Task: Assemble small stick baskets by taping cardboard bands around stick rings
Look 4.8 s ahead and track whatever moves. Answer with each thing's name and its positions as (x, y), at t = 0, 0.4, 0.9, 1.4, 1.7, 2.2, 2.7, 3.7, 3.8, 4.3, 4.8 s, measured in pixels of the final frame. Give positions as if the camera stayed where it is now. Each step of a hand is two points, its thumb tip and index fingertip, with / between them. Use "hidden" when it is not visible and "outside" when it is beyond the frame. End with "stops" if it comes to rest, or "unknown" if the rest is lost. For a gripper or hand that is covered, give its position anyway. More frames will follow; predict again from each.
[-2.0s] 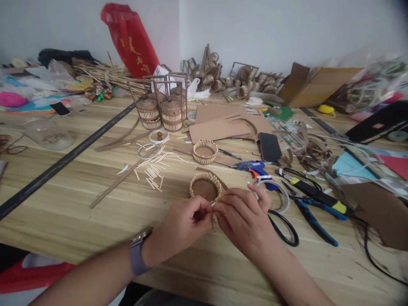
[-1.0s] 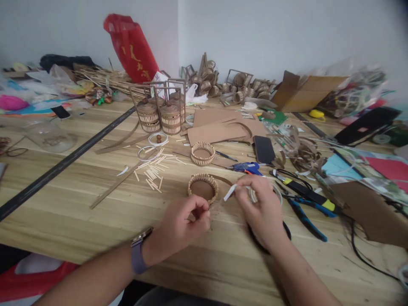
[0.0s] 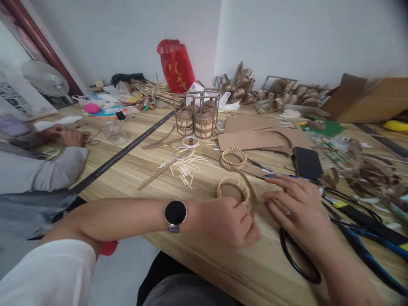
brown cardboard strip with tape: (252, 197) (252, 194) (285, 192) (292, 188) (293, 183) (286, 198) (264, 197) (246, 195) (246, 194) (260, 191) (248, 193)
left hand: (251, 226)/(246, 225) (254, 221)/(247, 220) (279, 179)/(265, 184) (264, 158)/(274, 153) (278, 211)/(271, 220) (252, 205)/(257, 211) (276, 214)/(266, 212) (255, 208)/(251, 211) (255, 208)/(251, 212) (258, 209)/(252, 223) (256, 205)/(250, 208)
right hand: (269, 198)/(264, 199) (266, 200)/(258, 197) (287, 193)/(277, 194) (293, 194)/(289, 203) (284, 195)/(283, 204) (260, 203)/(264, 207) (286, 196)/(286, 210) (258, 205)/(258, 209) (259, 205)/(259, 210) (268, 202)/(267, 207) (258, 206)/(257, 209)

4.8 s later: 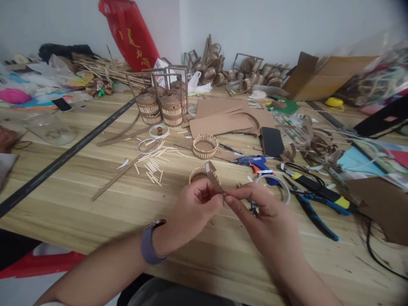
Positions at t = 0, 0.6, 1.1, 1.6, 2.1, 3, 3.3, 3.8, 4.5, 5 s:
brown cardboard strip with tape: (217, 184) (218, 183) (214, 185) (215, 185) (214, 183) (220, 183) (212, 168) (234, 180) (218, 184) (229, 199)
left hand: (225, 196)/(219, 200) (223, 195)/(216, 200) (222, 199)/(223, 203) (223, 199)/(223, 204) (224, 199)/(222, 203) (233, 207)/(230, 211) (227, 191)/(225, 197) (227, 198)/(227, 204) (222, 197)/(223, 209) (219, 197)/(222, 209)
right hand: (226, 196)/(225, 200) (236, 193)/(234, 196) (231, 193)/(230, 197) (234, 194)/(228, 197) (236, 191)/(234, 198) (235, 193)/(233, 201) (230, 195)/(230, 205) (239, 197)/(233, 196) (231, 194)/(229, 197) (234, 195)/(228, 198)

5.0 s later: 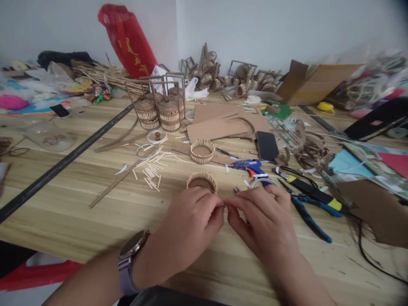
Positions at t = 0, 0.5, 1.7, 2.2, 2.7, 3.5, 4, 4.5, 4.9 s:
brown cardboard strip with tape: (224, 204) (229, 198) (225, 194) (224, 191) (209, 157) (203, 147) stops
left hand: (215, 203)/(218, 214) (220, 197)/(222, 210) (216, 192)/(218, 203) (213, 191)/(217, 201) (193, 166)/(196, 177) (183, 158)/(187, 169) stops
right hand: (230, 200)/(224, 203) (235, 197)/(229, 201) (232, 190)/(226, 194) (231, 188)/(225, 193) (268, 163)/(269, 172) unknown

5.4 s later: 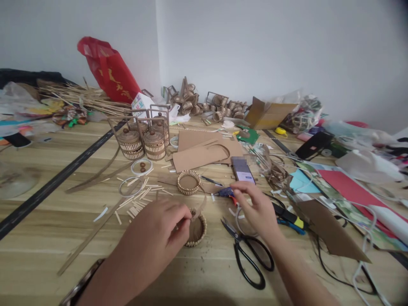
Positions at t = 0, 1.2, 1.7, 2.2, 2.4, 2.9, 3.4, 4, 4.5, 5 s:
brown cardboard strip with tape: (200, 208) (193, 229) (191, 229) (189, 228) (188, 225) (186, 222) stops
left hand: (182, 218)/(186, 230) (175, 231)/(180, 239) (175, 232)/(178, 239) (174, 229)/(177, 238) (171, 225)/(174, 236) (170, 223)/(173, 233) (169, 223)/(171, 233) stops
right hand: (236, 189)/(230, 187) (248, 177)/(251, 173) (250, 172)/(252, 167) (248, 168)/(249, 163) (246, 166)/(248, 162) stops

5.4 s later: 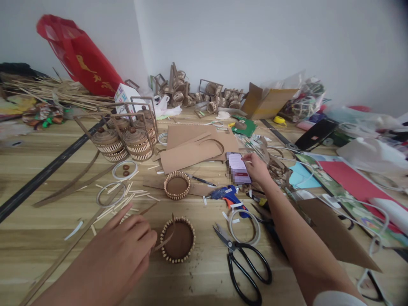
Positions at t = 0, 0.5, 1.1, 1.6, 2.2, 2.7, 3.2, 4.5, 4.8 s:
brown cardboard strip with tape: (168, 239) (168, 239) (167, 240) (167, 242) (165, 246) (173, 229) (170, 220) (179, 209) (180, 196)
left hand: (144, 242)/(149, 252) (145, 245)/(149, 255) (144, 246)/(149, 254) (145, 246)/(149, 256) (143, 248)/(149, 261) (149, 251)/(160, 257) (145, 230)/(163, 212) (177, 210)/(172, 215) (176, 215)/(176, 214)
right hand: (241, 160)/(242, 155) (245, 162)/(244, 158) (246, 162)/(244, 158) (245, 168)/(246, 163) (246, 167)/(247, 163) (194, 238)/(184, 231) (184, 228)/(178, 236) (191, 221)/(191, 228) (196, 215)/(194, 221)

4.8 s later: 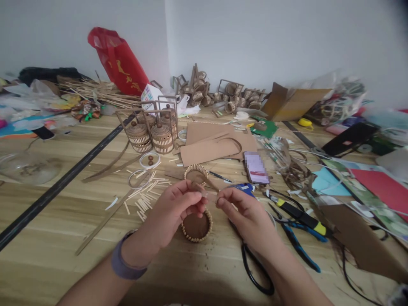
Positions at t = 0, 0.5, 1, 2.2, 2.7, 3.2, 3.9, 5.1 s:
brown cardboard strip with tape: (205, 181) (219, 185) (206, 192) (209, 202) (202, 204) (194, 207) (194, 210) (197, 227)
left hand: (204, 194)/(203, 195) (216, 207)/(214, 206) (214, 211)/(208, 215) (214, 213)/(217, 218) (216, 216)/(216, 221) (215, 211)/(220, 223) (214, 215)/(222, 222) (217, 224)/(226, 225)
right hand: (219, 199)/(216, 205) (223, 195)/(223, 196) (214, 208)/(219, 204) (224, 214)/(218, 216) (224, 214)/(217, 218) (223, 216)/(215, 220) (227, 214)/(220, 219) (232, 215)/(228, 223)

